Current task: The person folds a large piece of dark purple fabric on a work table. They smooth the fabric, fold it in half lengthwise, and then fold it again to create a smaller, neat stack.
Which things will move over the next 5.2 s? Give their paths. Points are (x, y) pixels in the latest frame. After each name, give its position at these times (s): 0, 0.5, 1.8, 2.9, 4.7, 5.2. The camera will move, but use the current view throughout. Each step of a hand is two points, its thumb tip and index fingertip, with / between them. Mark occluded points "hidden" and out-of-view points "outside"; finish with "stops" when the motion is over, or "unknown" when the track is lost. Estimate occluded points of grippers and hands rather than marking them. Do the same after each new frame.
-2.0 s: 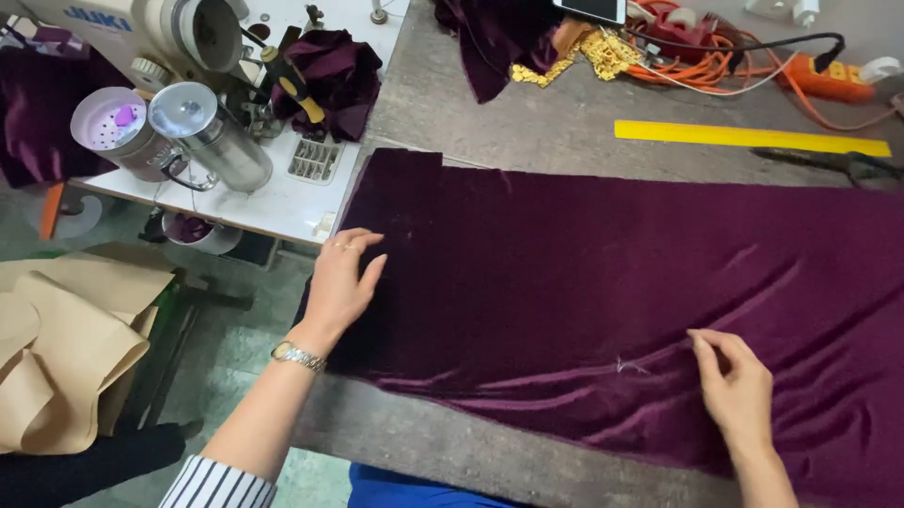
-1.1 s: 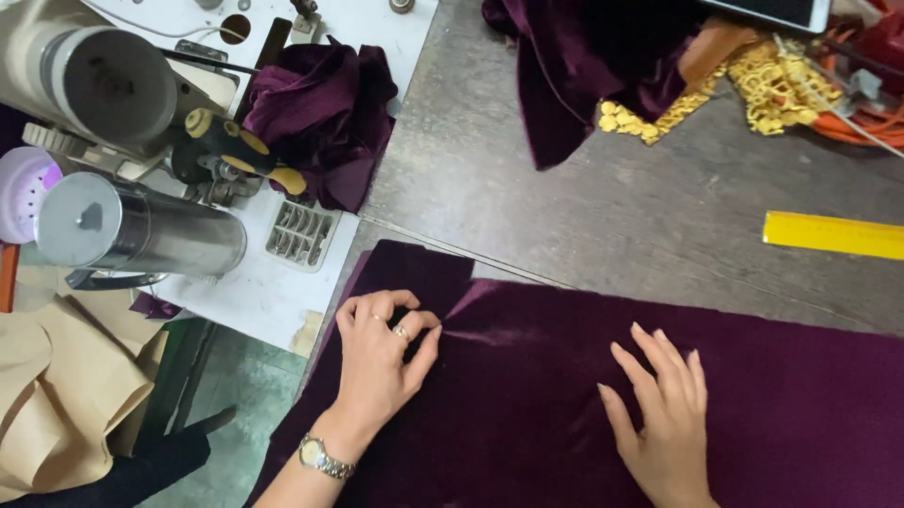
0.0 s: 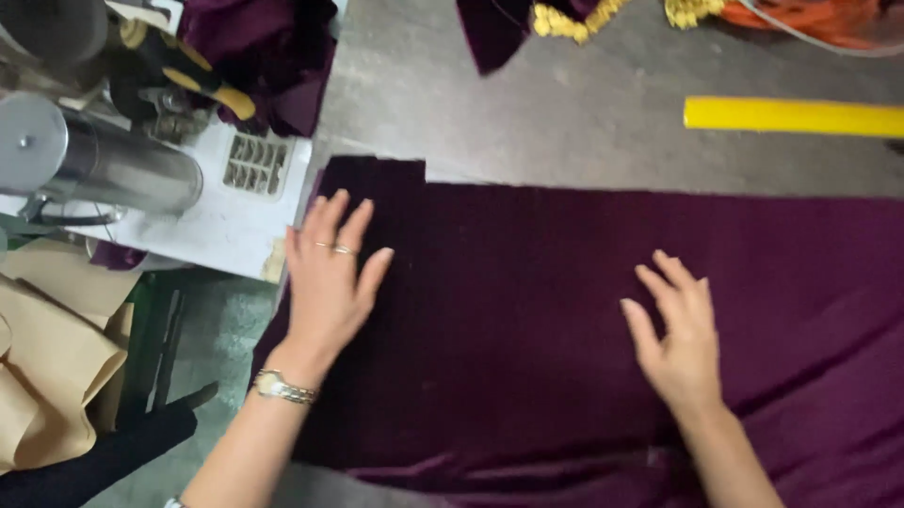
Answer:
large dark purple velvet fabric: (678, 339) (678, 339) (718, 324) (730, 337) (670, 308) (657, 288)
left hand: (387, 254)/(368, 204) (238, 410)/(227, 386) (234, 428)/(228, 428) (299, 454)/(323, 432) unknown
right hand: (627, 304)/(639, 273) outside outside outside outside outside

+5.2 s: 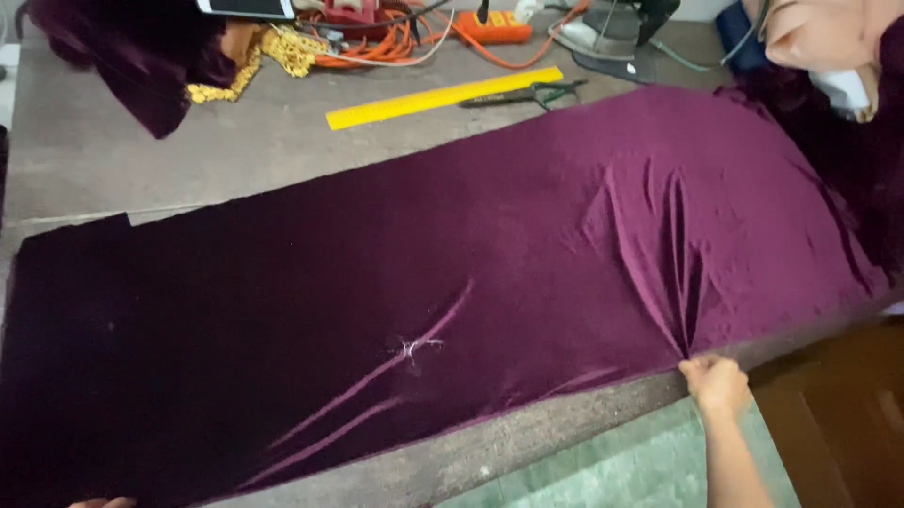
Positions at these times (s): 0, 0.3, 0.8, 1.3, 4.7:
large dark purple velvet fabric: (459, 275) (464, 280) (455, 280) (464, 283) (319, 319)
right hand: (684, 365)/(690, 368) (684, 361)/(683, 370) (599, 352)/(613, 366) (605, 380)/(604, 382) (373, 390)/(373, 397)

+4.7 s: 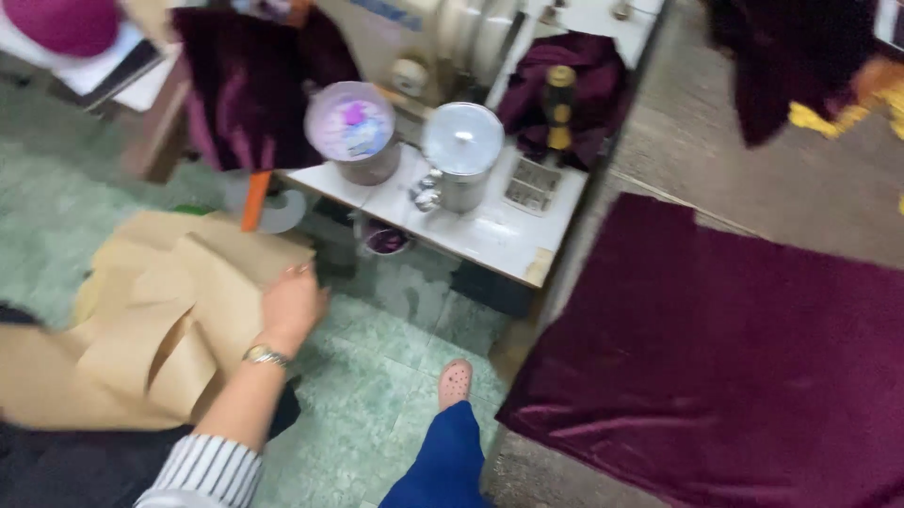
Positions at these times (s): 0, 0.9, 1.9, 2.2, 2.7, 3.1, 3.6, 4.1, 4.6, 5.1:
large dark purple velvet fabric: (749, 374) outside outside outside outside outside outside outside outside outside
left hand: (327, 293)/(310, 272) outside outside outside outside outside outside outside outside outside
right hand: (794, 488)/(789, 493) outside outside outside outside outside outside outside outside outside

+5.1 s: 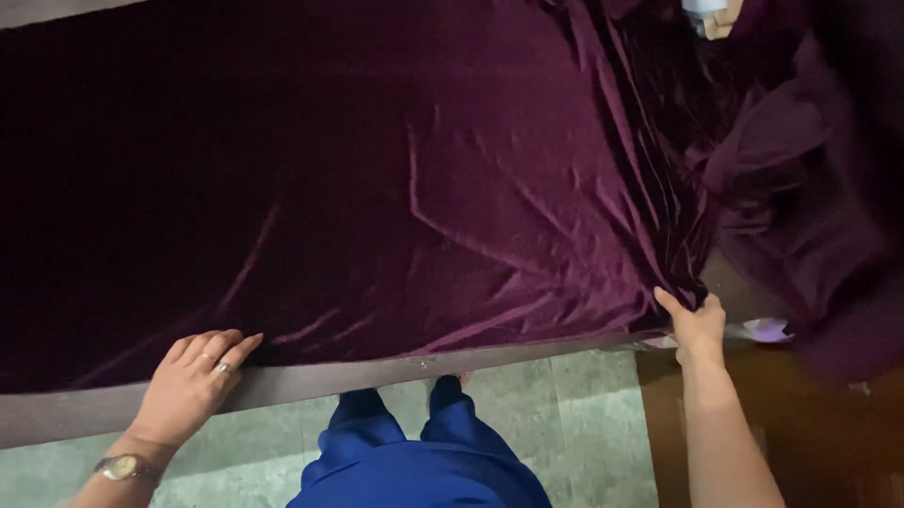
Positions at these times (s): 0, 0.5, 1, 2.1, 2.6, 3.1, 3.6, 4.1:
large dark purple velvet fabric: (325, 176) (300, 201) (315, 190) (372, 122) (378, 109) (380, 109) (464, 163) (502, 163)
left hand: (235, 364)/(258, 336) (248, 381)/(268, 352) (251, 339)/(251, 327) (452, 8)/(454, 0) (453, 13)/(453, 10) (459, 4)/outside outside outside
right hand: (657, 288)/(697, 292) (672, 295)/(685, 291) (739, 35)/(739, 56) outside outside outside (629, 92)/(618, 89) (700, 246)/(721, 256)

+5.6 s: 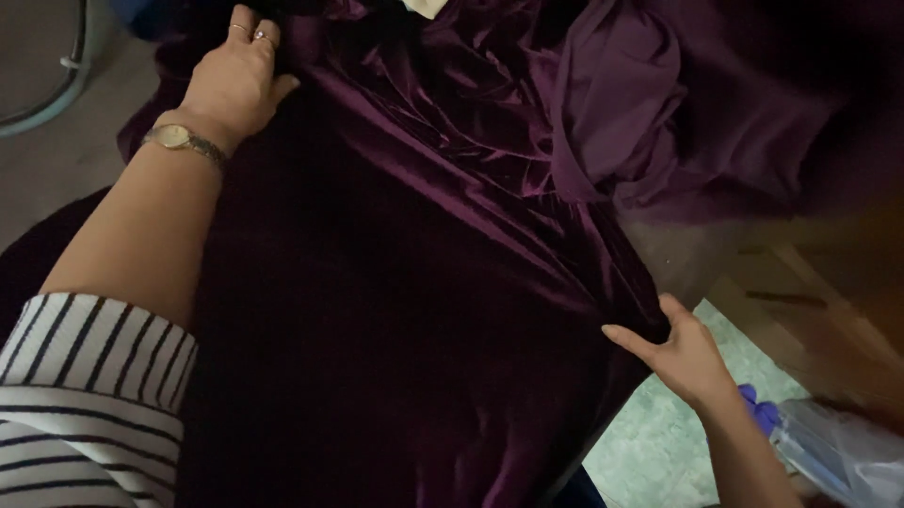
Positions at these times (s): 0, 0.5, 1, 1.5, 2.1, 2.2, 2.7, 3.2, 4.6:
large dark purple velvet fabric: (381, 325) (388, 328) (389, 327) (368, 343) outside outside outside (272, 476) (203, 476)
left hand: (293, 84)/(272, 41) (273, 85)/(270, 47) (258, 87)/(250, 9) (292, 150)/(266, 77) outside outside outside outside outside
right hand: (609, 327)/(669, 295) (585, 279)/(603, 261) (623, 257)/(636, 264) (648, 287)/(658, 255) (637, 285)/(649, 244) (625, 286)/(634, 253) (654, 404)/(630, 395) (665, 383)/(642, 385) (682, 336)/(633, 355)

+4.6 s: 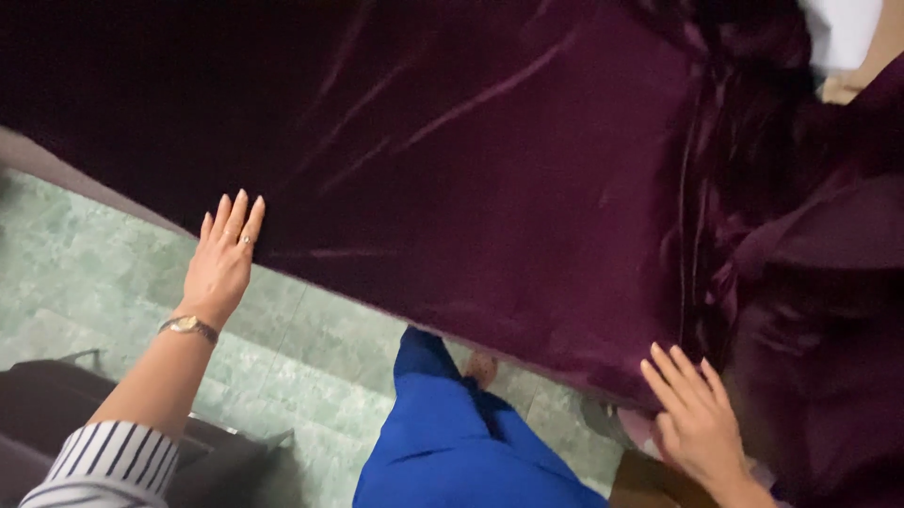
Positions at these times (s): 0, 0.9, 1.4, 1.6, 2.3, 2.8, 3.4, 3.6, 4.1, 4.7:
large dark purple velvet fabric: (353, 127) (321, 82) (321, 82) (321, 82) (321, 82) (321, 82) outside outside outside outside
left hand: (237, 243)/(261, 202) (137, 244)/(105, 185) outside outside outside outside outside outside outside outside
right hand: (671, 413)/(643, 366) (533, 247)/(528, 233) (224, 142)/(218, 132) (161, 123)/(161, 117) outside outside outside outside outside outside

